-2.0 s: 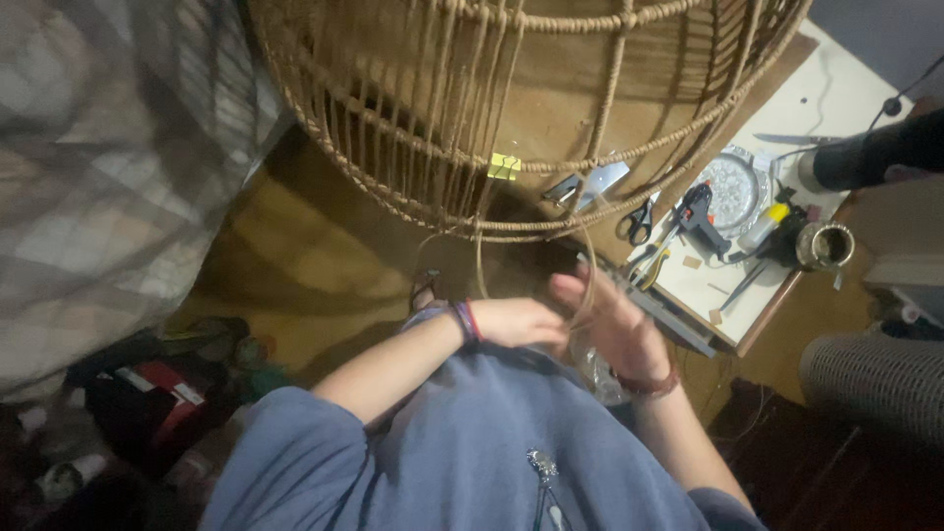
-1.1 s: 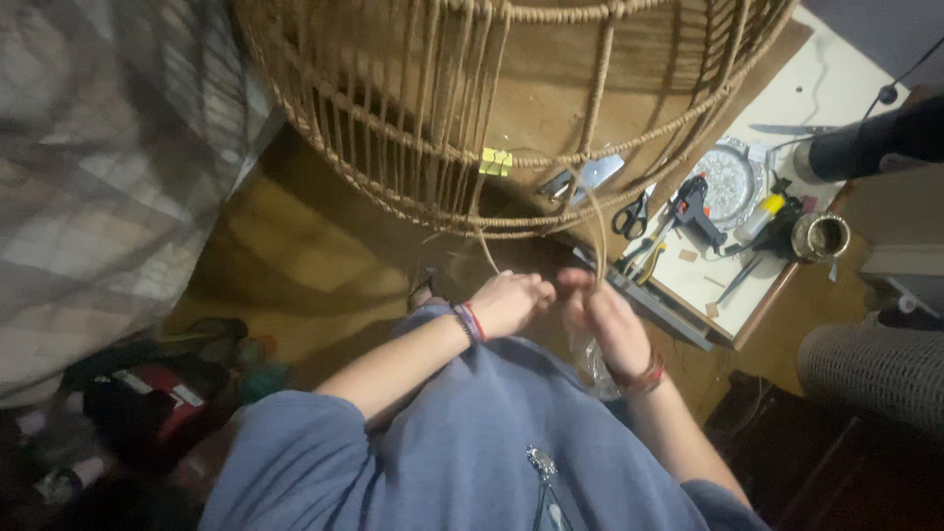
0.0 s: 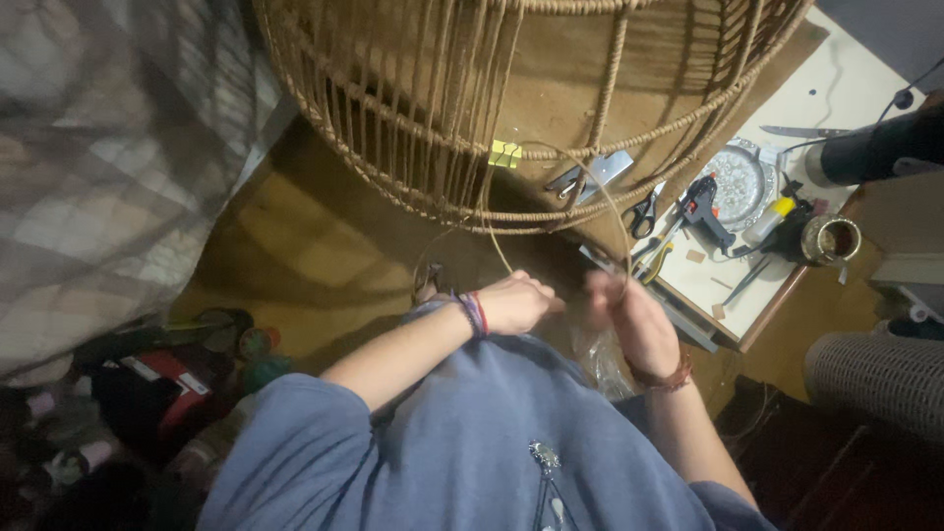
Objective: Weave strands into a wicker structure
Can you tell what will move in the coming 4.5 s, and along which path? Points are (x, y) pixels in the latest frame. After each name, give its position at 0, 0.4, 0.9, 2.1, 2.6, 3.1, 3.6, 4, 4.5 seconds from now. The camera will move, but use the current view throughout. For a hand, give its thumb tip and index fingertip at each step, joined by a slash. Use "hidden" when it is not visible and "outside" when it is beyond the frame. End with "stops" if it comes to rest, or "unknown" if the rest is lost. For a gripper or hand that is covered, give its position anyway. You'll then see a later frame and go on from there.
round wicker frame: (527, 74) (527, 74) (527, 74) outside outside outside outside outside outside
long tan weaving strand: (622, 243) (653, 243) (567, 244) (419, 139) (419, 139) (419, 139) (401, 124) (387, 112) (369, 98)
yellow binder clip: (506, 153) (506, 153) (506, 153) (506, 153) (506, 153) (506, 153) (506, 153) (387, 87) (386, 85)
left hand: (563, 319)/(574, 312) (552, 315)/(550, 310) (531, 294)/(537, 283) outside outside outside (348, 14)/(337, 42) (384, 129)/(373, 126) (375, 108)/(367, 103)
right hand: (625, 304)/(589, 281) (622, 298)/(588, 279) (601, 296)/(579, 288) (496, 179)/(492, 188) (461, 180)/(462, 182) (444, 183)/(449, 187) (451, 128)/(449, 115) (390, 88)/(411, 76) (395, 77)/(407, 69)

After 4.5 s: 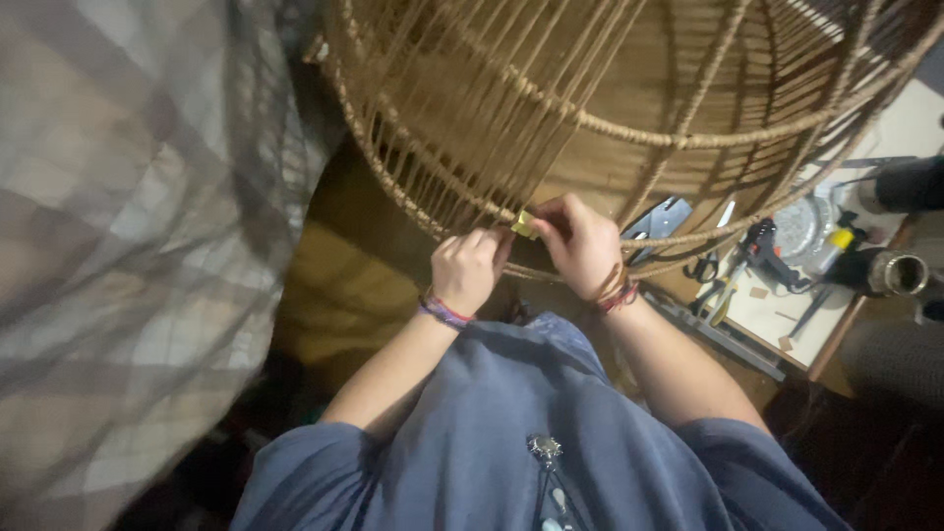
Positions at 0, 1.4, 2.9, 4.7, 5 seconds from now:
round wicker frame: (619, 96) (619, 96) (640, 42) (584, 118) (584, 118)
long tan weaving strand: (499, 229) (497, 248) (692, 31) (515, 322) (552, 277)
yellow binder clip: (524, 224) (780, 126) stops
left hand: (509, 242)/(502, 238) (460, 293)/(489, 268) (638, 1)/outside (525, 249)/(535, 267) (525, 259)/(537, 269)
right hand: (537, 222)/(547, 212) (662, 216)/(659, 215) (663, 174)/(667, 159) (544, 336)/(551, 341) (568, 298)/(563, 296)

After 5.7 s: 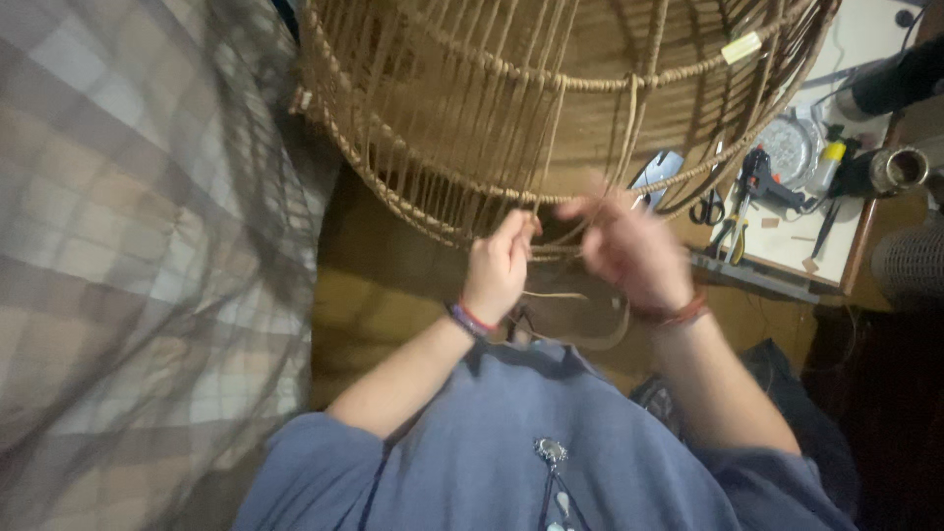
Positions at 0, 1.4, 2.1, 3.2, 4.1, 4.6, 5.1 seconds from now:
long tan weaving strand: (617, 192) (611, 196) (574, 227) (551, 253) (547, 290) (566, 297) (572, 211)
right hand: (598, 238)/(570, 236) (607, 232)/(582, 224) (579, 288)/(572, 276) (579, 295)/(582, 294) (567, 314)/(581, 323) (580, 306)/(583, 307) (574, 268)/(568, 249)

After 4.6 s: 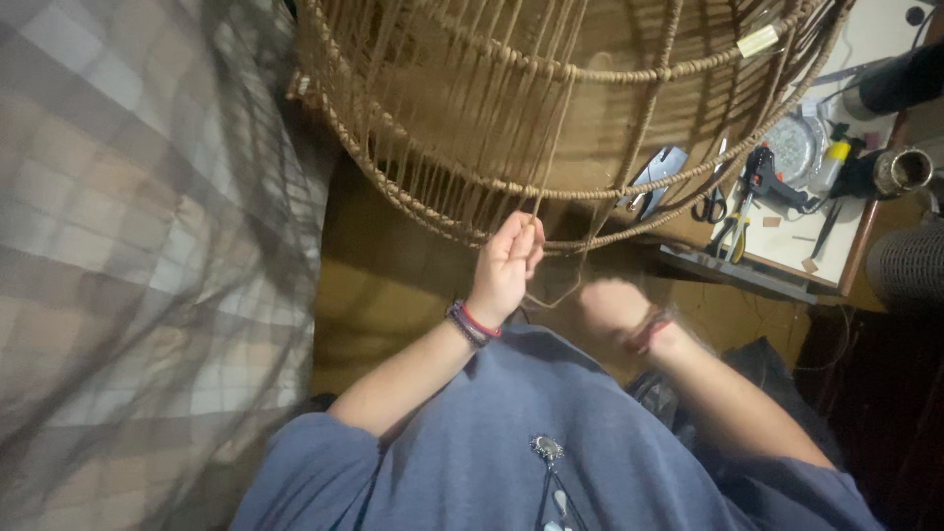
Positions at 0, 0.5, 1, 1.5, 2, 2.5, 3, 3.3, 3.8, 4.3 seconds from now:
long tan weaving strand: (568, 292) (578, 205) (611, 189) (529, 168) (554, 120) outside outside outside (615, 40) (606, 139)
left hand: (524, 225)/(541, 238) (527, 226)/(543, 233) (526, 224)/(536, 225) (497, 216)/(511, 181) (534, 192)/(547, 146) outside outside outside (655, 11)/(634, 17) (667, 221)/(650, 228)
right hand: (581, 301)/(584, 302) (577, 264)/(572, 244) (587, 226)/(570, 201) (671, 209)/(649, 198) (554, 122)/(545, 122) outside outside (646, 9)/(609, 21) (671, 73)/(632, 116) (670, 79)/(649, 108)

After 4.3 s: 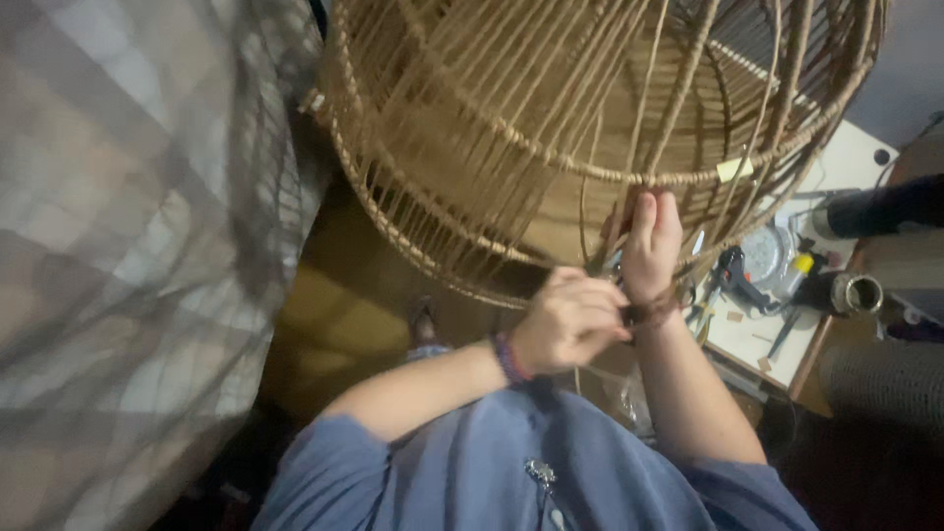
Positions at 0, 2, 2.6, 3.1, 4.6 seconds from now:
long tan weaving strand: (583, 243) (603, 207) (631, 216) (651, 248) (659, 231)
left hand: (625, 330)/(610, 332) (529, 263)/(544, 256) (541, 263)/(553, 276) (542, 263)/(556, 274) (550, 269)/(564, 282)

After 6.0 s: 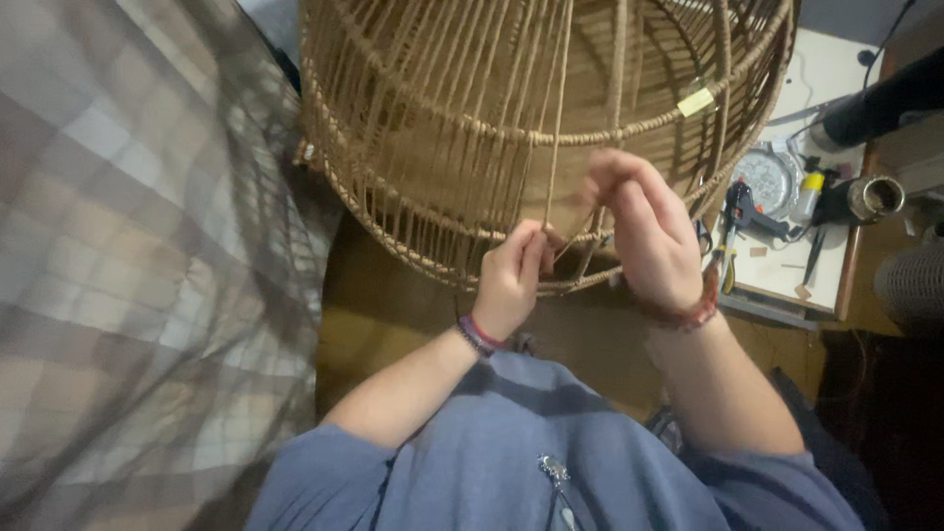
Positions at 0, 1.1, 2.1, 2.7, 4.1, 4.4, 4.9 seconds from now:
long tan weaving strand: (597, 214) (557, 272) (536, 322) (559, 250) (549, 306) (528, 192) (549, 154)
left hand: (540, 236)/(558, 245) (543, 239)/(564, 243) (533, 240)/(556, 243) (535, 244)/(555, 245) (518, 237)/(524, 193) (497, 244)/(518, 194) (583, 193)/(583, 203)
right hand: (618, 210)/(590, 190) (572, 307)/(568, 314) (556, 310)/(555, 314) (576, 272)/(573, 248) (567, 329)/(570, 323) (549, 257)/(558, 245) (548, 153)/(573, 129)

